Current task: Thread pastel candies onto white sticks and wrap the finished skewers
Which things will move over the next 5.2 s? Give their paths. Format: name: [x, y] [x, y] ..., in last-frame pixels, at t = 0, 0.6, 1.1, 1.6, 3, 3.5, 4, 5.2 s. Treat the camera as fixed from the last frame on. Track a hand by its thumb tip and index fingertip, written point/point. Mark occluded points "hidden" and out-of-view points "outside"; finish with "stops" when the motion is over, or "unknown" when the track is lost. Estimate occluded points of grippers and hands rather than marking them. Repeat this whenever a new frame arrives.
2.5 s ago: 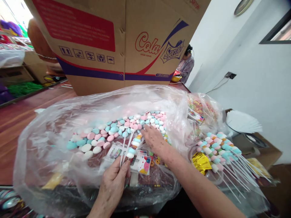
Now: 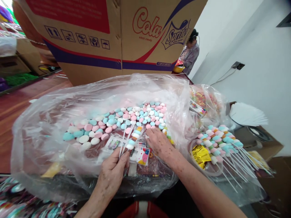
pastel candy skewer: [134, 138] [139, 142] [140, 141] [137, 142] [221, 134] hidden hidden hidden
round pink candy: [149, 127] [149, 127] [147, 129] [142, 133] hidden hidden hidden hidden
right hand: [150, 137]/[145, 138] [150, 128]/[152, 125] [147, 131]/[146, 129] [144, 135]/[139, 132] [219, 134]/[215, 120] [198, 129]/[192, 122] [154, 129]/[151, 128] [150, 128]/[147, 127]

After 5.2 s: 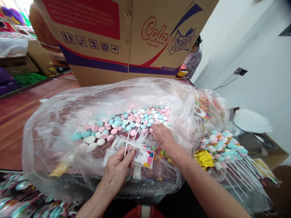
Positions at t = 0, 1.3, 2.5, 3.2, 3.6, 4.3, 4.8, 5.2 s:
round pink candy: [152, 130] [153, 129] [140, 144] stops
left hand: [134, 151]/[134, 155] [137, 152]/[135, 162] [137, 152]/[136, 160] [137, 153]/[136, 163] [137, 154]/[136, 161] [137, 153]/[136, 162] [137, 153]/[136, 162] [137, 153]/[138, 158]
right hand: [154, 131]/[151, 130] [153, 130]/[153, 129] [171, 135]/[167, 136] [161, 142]/[159, 144] [164, 138]/[161, 139] [156, 137]/[155, 138] [157, 137]/[154, 139] [156, 136]/[153, 136]

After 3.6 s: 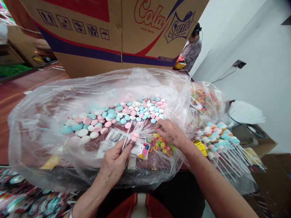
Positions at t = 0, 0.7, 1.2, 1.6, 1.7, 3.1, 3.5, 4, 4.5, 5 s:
orange ring candy: hidden hidden hidden hidden [151, 123] hidden [136, 131] [136, 131] [137, 131] [140, 134]
right hand: [160, 130]/[157, 131] [152, 130]/[151, 130] [152, 129]/[149, 131] [151, 128]/[148, 129] [151, 123]/[153, 123] [139, 123]/[135, 121] [151, 127]/[149, 126] [148, 122]/[148, 125] [149, 126]/[145, 126] [150, 120]/[151, 118]

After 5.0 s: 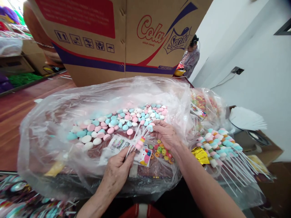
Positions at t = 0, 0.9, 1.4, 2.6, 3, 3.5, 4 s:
round blue candy: [150, 128] [147, 136] hidden [143, 136] [143, 137] [147, 140] [146, 139]
green ring candy: hidden hidden hidden hidden [159, 132] [154, 128] [153, 131]
left hand: [134, 152]/[135, 157] [135, 153]/[132, 163] [135, 151]/[131, 163] [134, 152]/[134, 157] [133, 153]/[134, 160] [136, 155]/[137, 159] [136, 154]/[137, 156]
right hand: [152, 127]/[153, 125] [150, 133]/[144, 128] [143, 141]/[138, 134] [163, 140]/[160, 144] [161, 142]/[159, 144] [154, 131]/[153, 128] [156, 133]/[151, 130]

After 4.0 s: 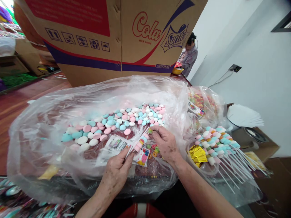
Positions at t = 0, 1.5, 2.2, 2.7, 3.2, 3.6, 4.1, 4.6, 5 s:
bunch of white sticks: [131, 146] [126, 144] [126, 143] [126, 143] [126, 143] [126, 143] [126, 142] [124, 142] [123, 143]
pastel candy skewer: [141, 143] [137, 139] [137, 139] [137, 139] [137, 138] [137, 138] [137, 138] [135, 137] [134, 137]
round pink candy: [138, 147] [134, 145] [134, 145] [134, 145] [134, 144] [134, 144] [134, 143] [132, 143] [131, 143]
orange ring candy: [141, 142] [137, 139] [137, 139] [137, 139] [137, 139] [137, 139] [137, 138] [135, 138] [134, 137]
round blue candy: [144, 139] [139, 136] [139, 136] [139, 136] [139, 135] [139, 135] [139, 134] [137, 134] [136, 134]
green ring candy: [150, 131] [143, 129] [143, 129] [143, 129] [143, 128] [142, 128] [142, 128] [140, 127] [139, 127]
left hand: [133, 154]/[135, 156] [131, 152]/[129, 162] [131, 152]/[129, 163] [131, 152]/[129, 162] [130, 152]/[130, 161] [130, 152]/[128, 164] [130, 152]/[129, 163] [129, 152]/[128, 163] [129, 151]/[129, 160]
right hand: [153, 133]/[149, 130] [160, 125]/[157, 126] [154, 137]/[150, 137] [166, 121]/[162, 120] [158, 124]/[155, 123] [158, 131]/[154, 130] [156, 132]/[151, 132] [149, 129]/[146, 129] [145, 132]/[141, 133]

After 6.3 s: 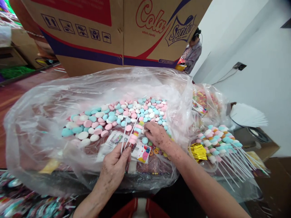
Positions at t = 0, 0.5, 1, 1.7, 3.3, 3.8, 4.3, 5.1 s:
bunch of white sticks: [125, 139] [128, 140] [130, 141] [128, 140] hidden hidden [123, 133] [123, 137]
pastel candy skewer: [135, 134] [139, 135] [141, 135] [140, 136] [154, 137] [177, 132] [220, 135] hidden
round pink candy: [133, 139] [136, 141] [137, 142] [136, 142] hidden [174, 139] hidden hidden
round blue candy: [137, 130] [140, 132] [143, 133] [142, 133] [156, 136] hidden hidden hidden
green ring candy: [141, 124] [145, 125] [147, 127] [145, 129] hidden [182, 124] hidden hidden
round white candy: hidden [151, 123] [151, 123] [147, 126] [162, 129] [183, 119] hidden hidden
right hand: [147, 132]/[144, 132] [150, 124]/[150, 121] [152, 123]/[152, 119] [148, 128]/[145, 124] [159, 133]/[155, 120] [177, 129]/[177, 113] [222, 136]/[219, 127] [156, 129]/[152, 126]

